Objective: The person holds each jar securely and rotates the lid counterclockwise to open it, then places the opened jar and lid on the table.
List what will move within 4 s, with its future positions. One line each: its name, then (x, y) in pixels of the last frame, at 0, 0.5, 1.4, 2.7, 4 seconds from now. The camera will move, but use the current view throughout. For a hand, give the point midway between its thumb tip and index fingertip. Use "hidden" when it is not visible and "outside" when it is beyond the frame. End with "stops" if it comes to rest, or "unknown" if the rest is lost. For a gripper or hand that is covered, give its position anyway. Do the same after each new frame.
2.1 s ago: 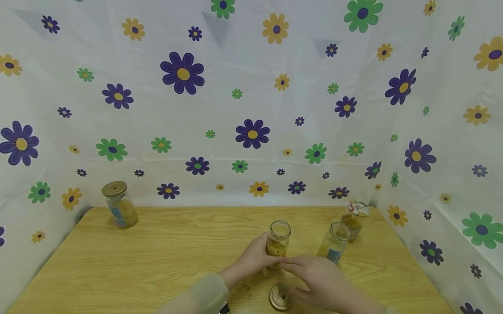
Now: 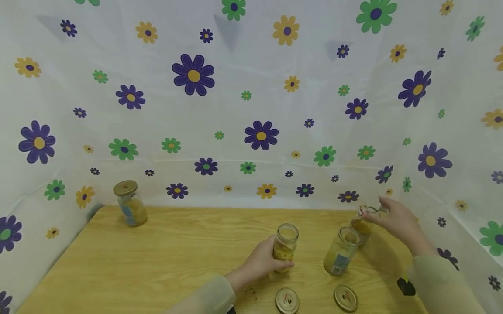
glass jar of yellow fruit with red label: (361, 228) (362, 228) (363, 226) (374, 200) (329, 180)
white fruit-patterned lid: (368, 211) (369, 213) (369, 213) (381, 182) (337, 149)
right hand: (355, 204) (350, 218) (337, 222) (352, 196) (303, 177)

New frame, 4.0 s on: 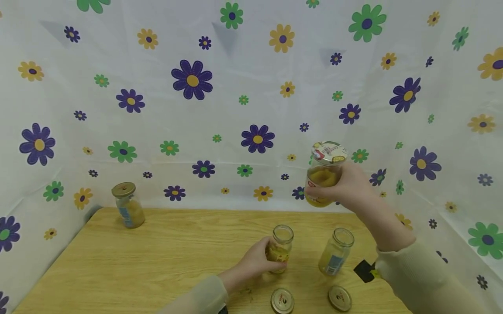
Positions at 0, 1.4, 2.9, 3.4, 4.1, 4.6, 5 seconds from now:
glass jar of yellow fruit with red label: (322, 181) (269, 234) (258, 253) (255, 260) (258, 249) (260, 247) (259, 245)
white fruit-patterned lid: (329, 152) (273, 203) (265, 225) (262, 228) (264, 217) stops
left hand: (273, 249) (262, 182) (269, 227) (274, 233) (273, 221) (265, 213) (264, 212)
right hand: (297, 178) (249, 229) (241, 243) (239, 249) (240, 241) (242, 237) (242, 235)

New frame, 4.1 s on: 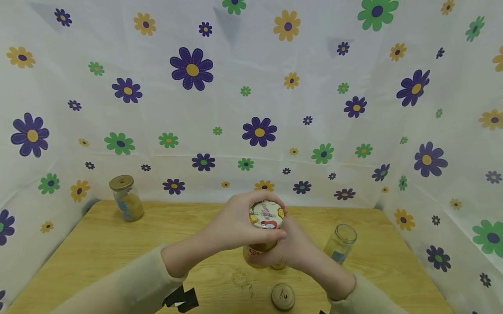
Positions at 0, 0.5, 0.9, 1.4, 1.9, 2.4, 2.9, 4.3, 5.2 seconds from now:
glass jar of yellow fruit with red label: (260, 247) (262, 244) (261, 242) (263, 237) (267, 223) (264, 220) (257, 224) (241, 236) (236, 244)
white fruit-patterned lid: (266, 215) (269, 215) (268, 211) (264, 203) (235, 208) (225, 249) (225, 285) (228, 308) (229, 306)
left hand: (276, 218) (268, 210) (267, 209) (262, 199) (236, 204) (227, 242) (225, 276) (227, 295) (227, 294)
right hand: (242, 238) (243, 234) (243, 232) (247, 231) (247, 225) (244, 223) (238, 227) (226, 239) (222, 244)

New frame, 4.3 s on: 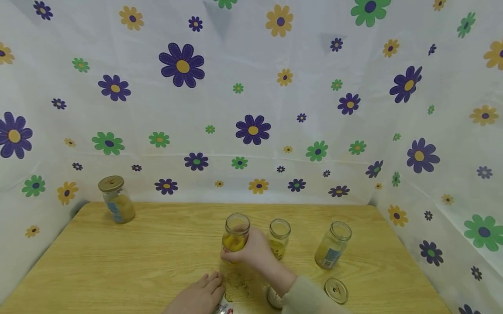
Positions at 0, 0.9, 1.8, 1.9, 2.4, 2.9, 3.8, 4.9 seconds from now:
glass jar of yellow fruit with red label: (235, 236) (230, 244) stops
left hand: (222, 296) (222, 295) (223, 300) (224, 300) (223, 300) (223, 299) (219, 285) (153, 153)
right hand: (220, 239) (217, 245) stops

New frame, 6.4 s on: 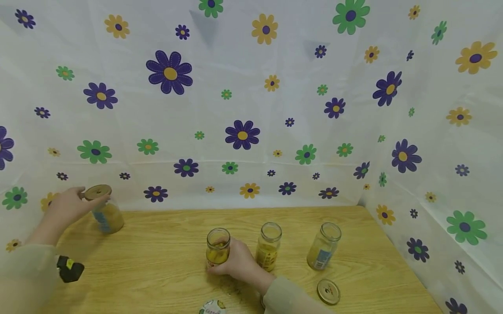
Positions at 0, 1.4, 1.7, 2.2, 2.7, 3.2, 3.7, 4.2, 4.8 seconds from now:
glass jar with blue label: (108, 215) (108, 216) (107, 216) (107, 216) (110, 219) (123, 216) (143, 218) (164, 227) (181, 242)
gold metal lid: (97, 192) (98, 193) (97, 194) (98, 193) (102, 195) (114, 191) (135, 191) (158, 199) (177, 214)
left hand: (98, 191) (108, 205) (108, 207) (108, 206) (112, 208) (127, 206) (148, 207) (170, 218) (186, 229)
right hand: (205, 252) (206, 251) (206, 252) (206, 252) (206, 252) (206, 253) (205, 253) (205, 247) (205, 224)

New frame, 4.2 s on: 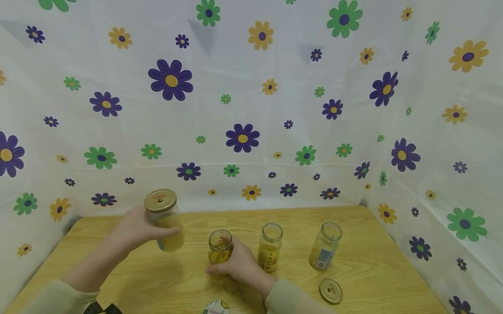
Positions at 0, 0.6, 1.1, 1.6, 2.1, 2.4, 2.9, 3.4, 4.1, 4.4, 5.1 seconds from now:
glass jar with blue label: (167, 227) (183, 241) (193, 256) (199, 269) (202, 271) (204, 270) (207, 267) (211, 267) (211, 267) (212, 268) hidden
gold metal lid: (160, 201) (179, 214) (192, 229) (199, 243) (201, 245) (203, 242) (207, 240) stops
left hand: (173, 220) (188, 230) (199, 246) (204, 263) (207, 265) (208, 263) (212, 261) (215, 261) stops
right hand: (207, 248) (207, 225) (202, 211) (185, 232) (184, 241) (187, 239) (192, 237) (196, 237) (196, 238) (197, 238) (190, 242)

